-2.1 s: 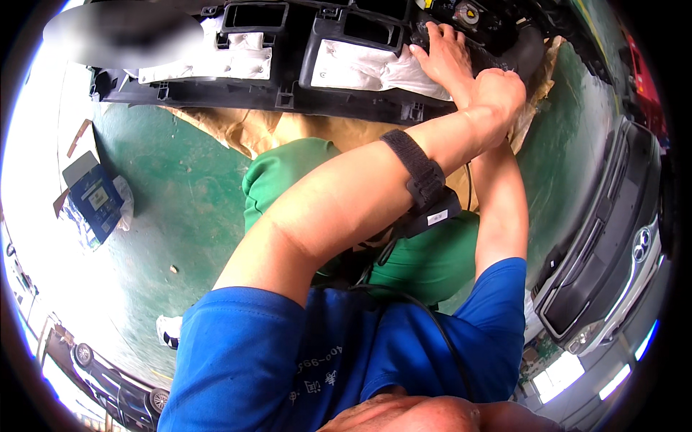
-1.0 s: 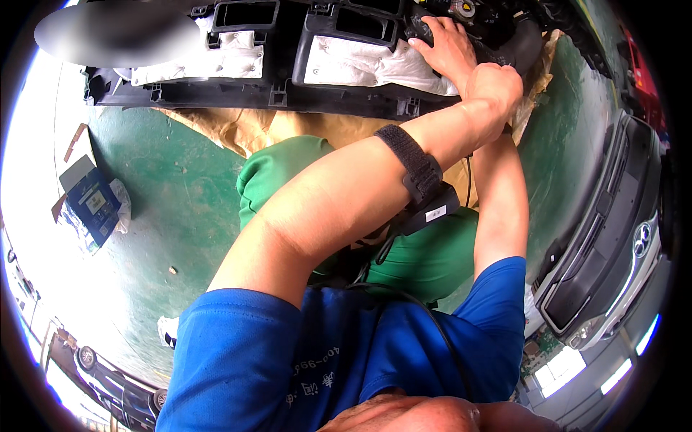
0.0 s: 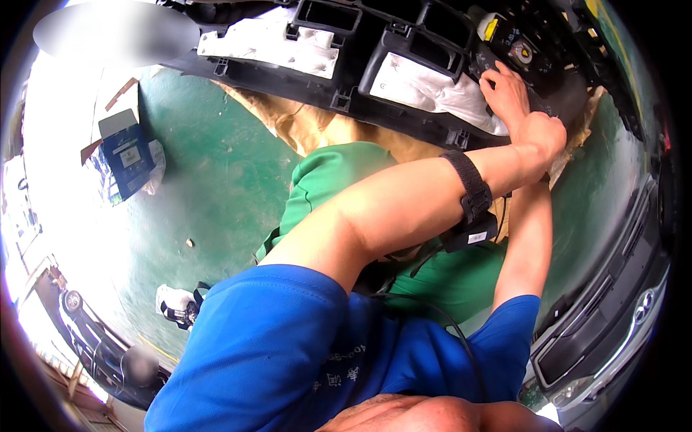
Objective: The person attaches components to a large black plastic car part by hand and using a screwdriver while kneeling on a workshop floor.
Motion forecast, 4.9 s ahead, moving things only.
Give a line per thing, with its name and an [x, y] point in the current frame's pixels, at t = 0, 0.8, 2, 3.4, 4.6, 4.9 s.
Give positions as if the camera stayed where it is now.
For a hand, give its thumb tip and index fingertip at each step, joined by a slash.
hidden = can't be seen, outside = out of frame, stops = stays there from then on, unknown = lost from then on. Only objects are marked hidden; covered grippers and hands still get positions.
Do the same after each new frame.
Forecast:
left hand: [547, 130]/[543, 132] [546, 116]/[546, 125] [539, 78]/[546, 96] [545, 100]/[552, 111] [544, 95]/[547, 111] [543, 92]/[545, 109]
right hand: [482, 77]/[483, 73] [476, 74]/[479, 72] [432, 43]/[436, 33] stops

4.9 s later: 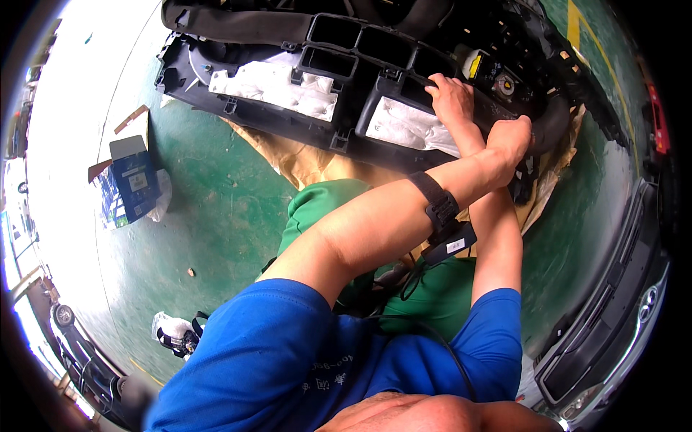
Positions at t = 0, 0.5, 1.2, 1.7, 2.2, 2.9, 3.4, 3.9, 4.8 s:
left hand: [527, 126]/[529, 141] [526, 123]/[526, 141] [530, 118]/[527, 142] [525, 111]/[516, 135] [536, 107]/[516, 127] [541, 115]/[517, 130] [544, 119]/[516, 132] [545, 123]/[519, 135] [535, 123]/[518, 135]
right hand: [430, 88]/[433, 80] [431, 88]/[432, 79] [430, 89]/[433, 80] [430, 80]/[433, 75] [454, 85]/[459, 86] [452, 89]/[456, 96] [452, 93]/[456, 104] [472, 119]/[476, 128] [422, 86]/[429, 88]

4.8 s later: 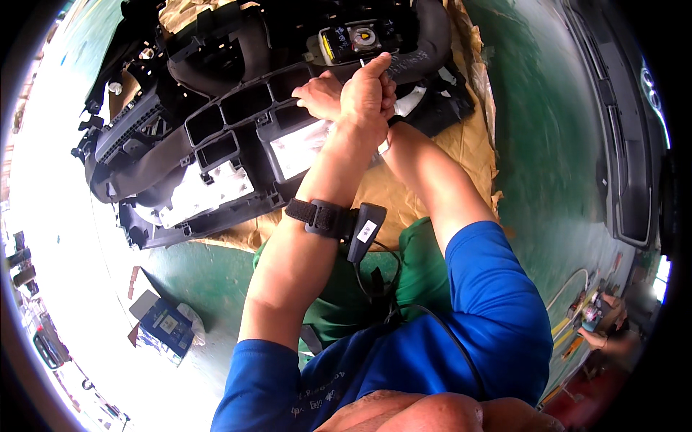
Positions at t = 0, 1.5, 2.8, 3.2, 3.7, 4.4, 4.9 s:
screwdriver with metal shaft: [362, 64] [379, 58] [392, 52] stops
left hand: [390, 54]/[383, 79] [402, 59]/[397, 76] [407, 56]/[408, 74] [408, 57]/[412, 72] stops
right hand: [302, 103]/[313, 97] [306, 97]/[306, 91] [309, 96]/[306, 87] stops

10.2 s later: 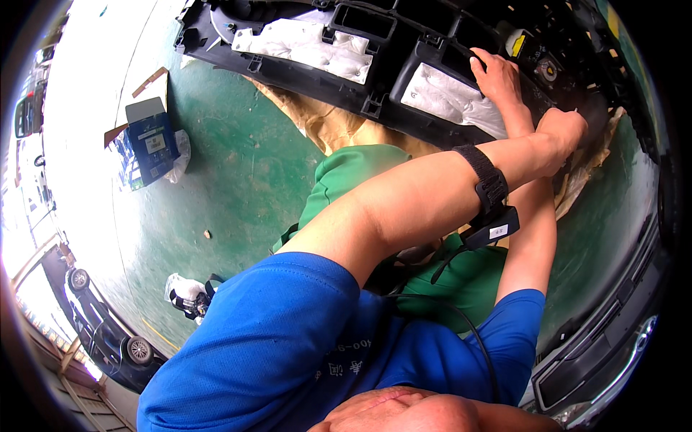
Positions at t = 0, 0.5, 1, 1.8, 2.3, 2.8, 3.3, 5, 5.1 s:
left hand: [580, 131]/[576, 141] [577, 123]/[573, 136] [577, 123]/[570, 134] [571, 121]/[564, 133] [566, 114]/[561, 125] [566, 118]/[560, 128] stops
right hand: [474, 59]/[474, 48] [455, 49]/[473, 52] [460, 53]/[473, 56] [449, 82]/[459, 71] [438, 83]/[455, 73] [438, 83]/[454, 74] [436, 86]/[448, 72] [440, 84]/[457, 69] [440, 84]/[457, 69]

